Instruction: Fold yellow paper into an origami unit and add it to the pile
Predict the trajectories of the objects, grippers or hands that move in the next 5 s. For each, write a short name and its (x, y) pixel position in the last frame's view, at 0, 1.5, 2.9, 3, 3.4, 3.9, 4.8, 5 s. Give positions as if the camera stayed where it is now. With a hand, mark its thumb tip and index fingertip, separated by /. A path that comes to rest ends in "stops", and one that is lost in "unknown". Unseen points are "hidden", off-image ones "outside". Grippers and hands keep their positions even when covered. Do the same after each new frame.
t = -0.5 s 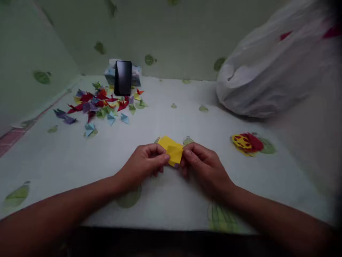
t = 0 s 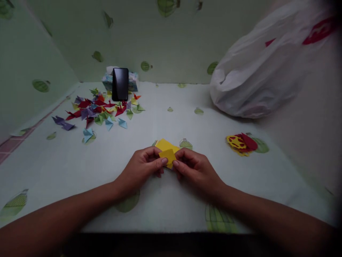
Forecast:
left hand: (170, 160)/(167, 162) (171, 159)/(163, 160) (171, 157)/(166, 157) (169, 156)/(165, 156) (170, 156)/(172, 158) (169, 155)/(169, 160) stops
right hand: (173, 162)/(177, 165) (174, 157)/(176, 158) (176, 158)/(176, 164) (177, 156)/(175, 162) (175, 159)/(174, 161) (176, 160)/(174, 163) (177, 161)/(176, 166) (176, 162)/(175, 167)

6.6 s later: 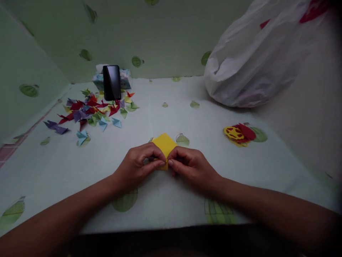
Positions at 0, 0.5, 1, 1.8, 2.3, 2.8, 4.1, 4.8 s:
small folded yellow paper: (165, 165) (164, 167) (164, 168) (163, 157) (162, 156) (164, 155) (157, 153) (135, 126)
left hand: (164, 160)/(164, 164) (164, 162)/(164, 165) (164, 162)/(164, 164) (165, 159)/(164, 161) (163, 156)/(162, 160) (170, 164)/(164, 165) (161, 158)/(159, 162) (138, 129)/(137, 141)
right hand: (169, 162)/(170, 166) (168, 164)/(168, 168) (165, 164)/(169, 168) (170, 156)/(172, 160) (165, 159)/(169, 164) (167, 158)/(175, 167) (157, 146)/(164, 161) (134, 117)/(143, 127)

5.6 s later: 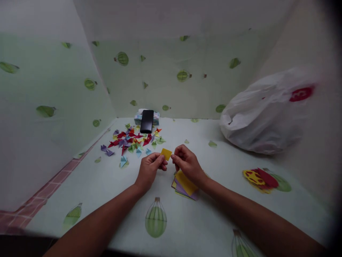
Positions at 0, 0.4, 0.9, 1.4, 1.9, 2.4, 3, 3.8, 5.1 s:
left hand: (165, 155)/(166, 161) (167, 157)/(168, 161) (167, 156)/(167, 161) (167, 157)/(168, 161) (166, 156)/(169, 159) (166, 156)/(168, 153) (168, 158)/(166, 159) stops
right hand: (171, 156)/(175, 157) (170, 158)/(174, 159) (171, 157)/(173, 155) (172, 159)/(171, 155) (172, 156)/(173, 160) (171, 155)/(174, 162) (170, 157)/(171, 163) (167, 162)/(169, 162) (169, 158)/(171, 163)

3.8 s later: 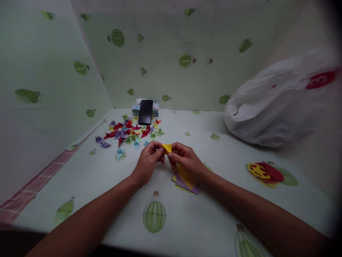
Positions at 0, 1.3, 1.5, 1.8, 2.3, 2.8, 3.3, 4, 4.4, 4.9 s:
left hand: (166, 148)/(163, 149) (166, 149)/(164, 149) (167, 150)/(164, 150) (170, 152)/(167, 151) (169, 151)/(166, 153) (170, 151)/(167, 156) (167, 150)/(165, 156) (166, 148)/(164, 154) (168, 151)/(163, 147) (169, 152)/(166, 147)
right hand: (167, 154)/(169, 155) (170, 150)/(171, 156) (168, 153)/(171, 155) (168, 153)/(171, 156) (167, 154)/(171, 160) (167, 153)/(173, 160) (167, 155)/(174, 161) (170, 152)/(176, 160) (170, 151)/(174, 154) (170, 152)/(173, 153)

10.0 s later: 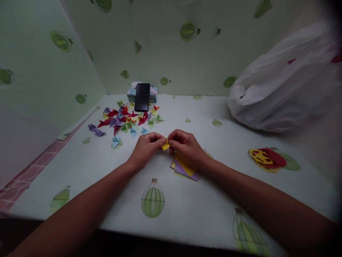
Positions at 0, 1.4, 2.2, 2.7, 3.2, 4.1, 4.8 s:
left hand: (168, 139)/(166, 142) (169, 140)/(167, 143) (167, 136)/(165, 140) (168, 138)/(165, 141) (165, 135)/(161, 137) (166, 137)/(162, 138) (167, 138)/(164, 139)
right hand: (168, 143)/(169, 143) (169, 140)/(171, 144) (169, 138)/(173, 142) (169, 139)/(172, 143) (169, 138)/(171, 135) (169, 140)/(169, 142) (168, 141)/(171, 143)

